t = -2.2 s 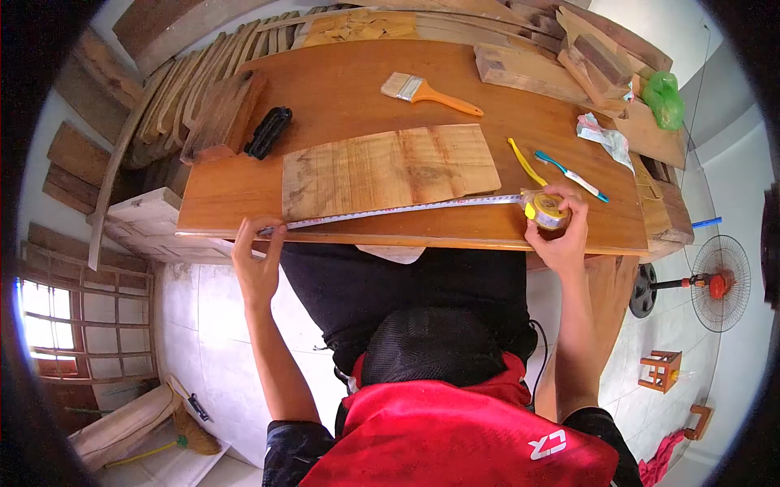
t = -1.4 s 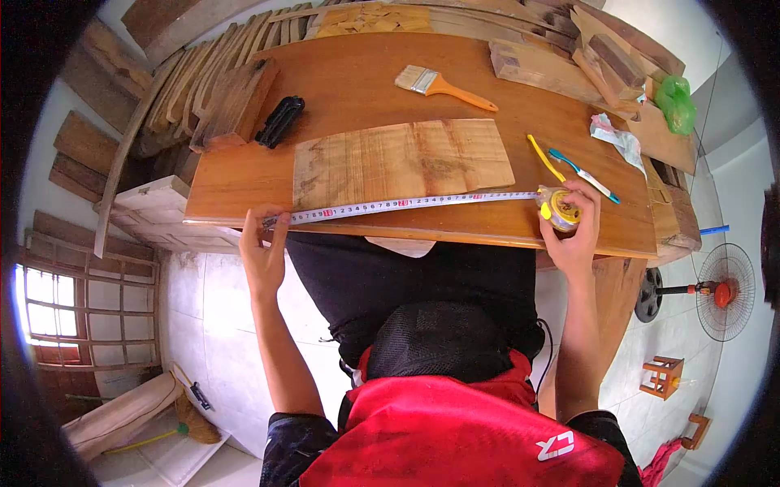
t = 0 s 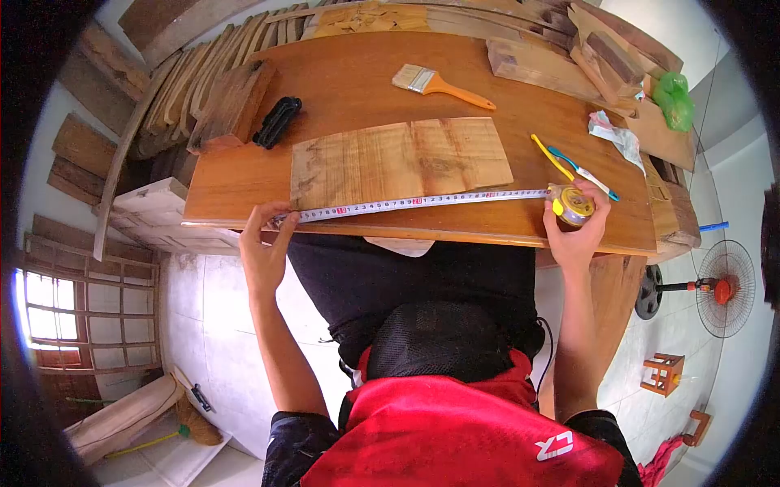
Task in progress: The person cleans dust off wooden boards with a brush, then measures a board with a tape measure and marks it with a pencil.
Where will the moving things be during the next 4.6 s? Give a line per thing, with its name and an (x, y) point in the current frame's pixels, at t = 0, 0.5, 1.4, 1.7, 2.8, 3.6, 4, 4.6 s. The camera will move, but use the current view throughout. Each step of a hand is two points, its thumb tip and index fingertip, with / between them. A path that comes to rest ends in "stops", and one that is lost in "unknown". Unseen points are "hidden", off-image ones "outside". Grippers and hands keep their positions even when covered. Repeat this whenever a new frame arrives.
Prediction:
yellow tape measure: (570, 205) (570, 205) (571, 204) (574, 203) (570, 181) (567, 183) stops
right hand: (552, 202)/(585, 188) (551, 202)/(585, 188) (552, 202)/(584, 189) (553, 203)/(584, 189) (552, 185)/(574, 172) (552, 186)/(574, 172) (551, 187)/(575, 175) (548, 188)/(559, 167)

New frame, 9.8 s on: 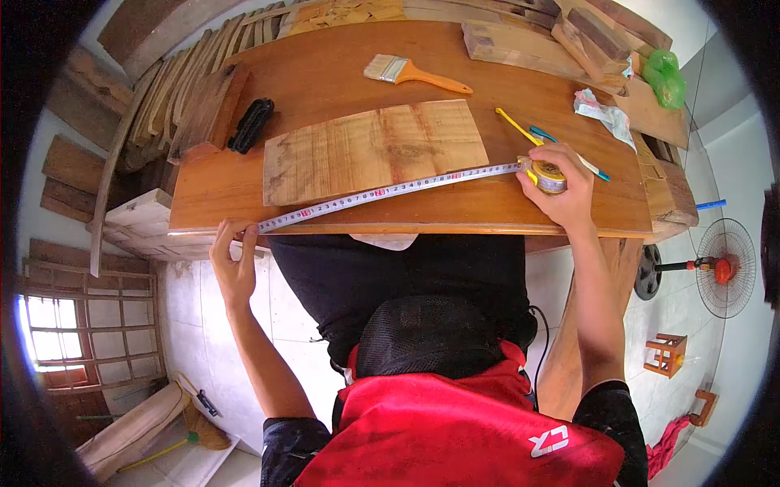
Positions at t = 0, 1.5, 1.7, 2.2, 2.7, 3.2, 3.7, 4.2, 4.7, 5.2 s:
left hand: (251, 226)/(251, 226) (252, 214)/(252, 211) (252, 214)/(251, 212) (253, 214)/(252, 213) (252, 214)/(252, 213) (250, 210)/(250, 210) (250, 207)/(249, 206) (250, 206)/(247, 203) (250, 202)/(248, 202) (209, 206)/(211, 201)

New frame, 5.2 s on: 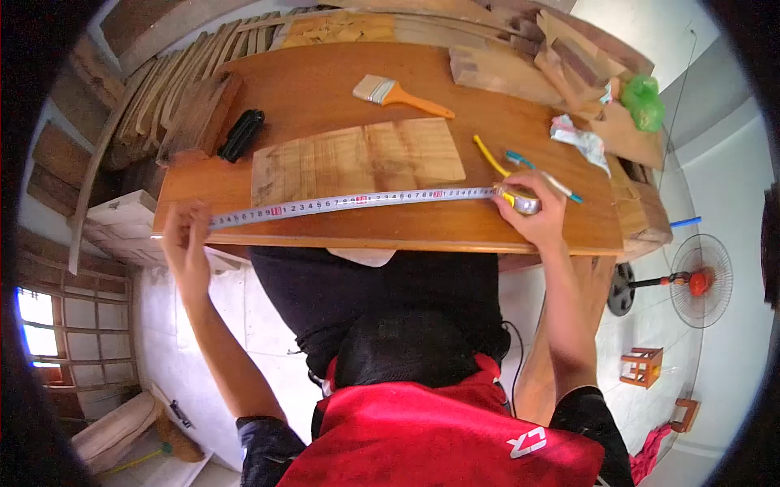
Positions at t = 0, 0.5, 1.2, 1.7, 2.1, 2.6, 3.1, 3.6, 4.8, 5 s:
yellow tape measure: (519, 200) (546, 187) (544, 190) (523, 205) (489, 215) stops
flat light wooden board: (357, 159) (357, 159) (373, 169) (367, 150) stops
left hand: (199, 210)/(201, 206) (297, 150)/(288, 132) (378, 272)/(378, 238) (348, 246)/(336, 216) (313, 243)/(328, 249) (332, 247)/(342, 250) (337, 244)/(347, 252) (336, 242)/(348, 249) (333, 239)/(340, 253) (332, 239)/(339, 253)
right hand: (498, 197)/(513, 183) (561, 170)/(554, 172) (544, 176)/(547, 174) (503, 207)/(517, 188) (465, 224)/(479, 199) (464, 222)/(483, 199) (469, 218)/(490, 191) (467, 218)/(490, 193) (464, 225)/(486, 194) (462, 225)/(485, 195)

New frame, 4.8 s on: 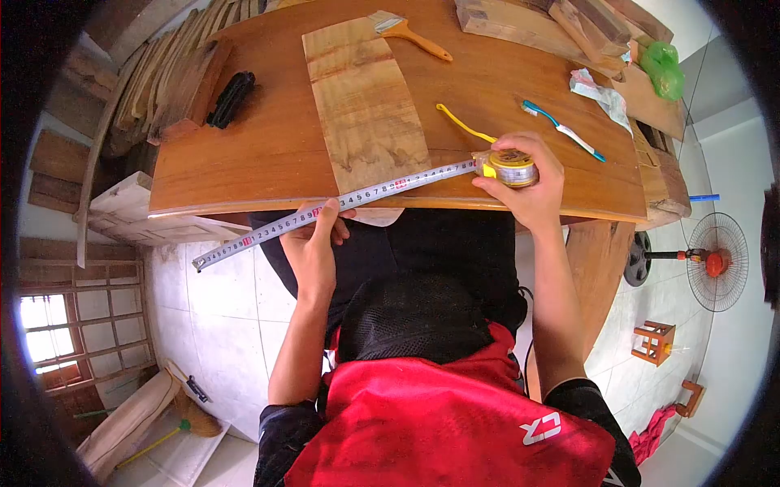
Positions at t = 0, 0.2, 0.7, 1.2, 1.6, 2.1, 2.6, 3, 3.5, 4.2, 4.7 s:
left hand: (329, 198)/(338, 214) (328, 199)/(337, 214) (330, 199)/(337, 207) (333, 198)/(337, 202) (337, 203)/(343, 211) (340, 203)/(345, 217) (340, 205)/(347, 222) (343, 204)/(352, 227) stops

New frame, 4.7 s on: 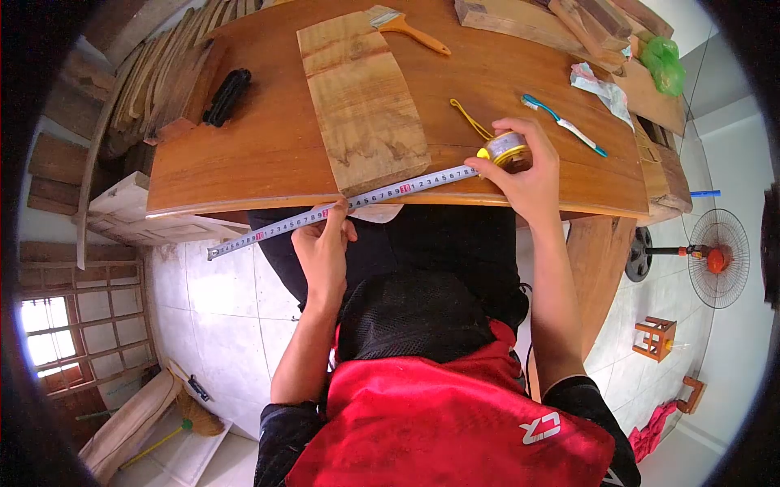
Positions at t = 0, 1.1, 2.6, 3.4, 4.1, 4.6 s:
yellow tape measure: (503, 150) (500, 150) (505, 166) (493, 156) (488, 148) (492, 154)
left hand: (339, 197)/(351, 225) (335, 199)/(345, 216) (325, 199)/(336, 211) (317, 182)/(329, 207) (311, 186)/(324, 198) (314, 185)/(329, 203)
right hand: (470, 160)/(499, 127) (468, 169)/(493, 130) (479, 175)/(517, 152) (470, 165)/(501, 134) (468, 166)/(490, 130) (472, 165)/(500, 133)

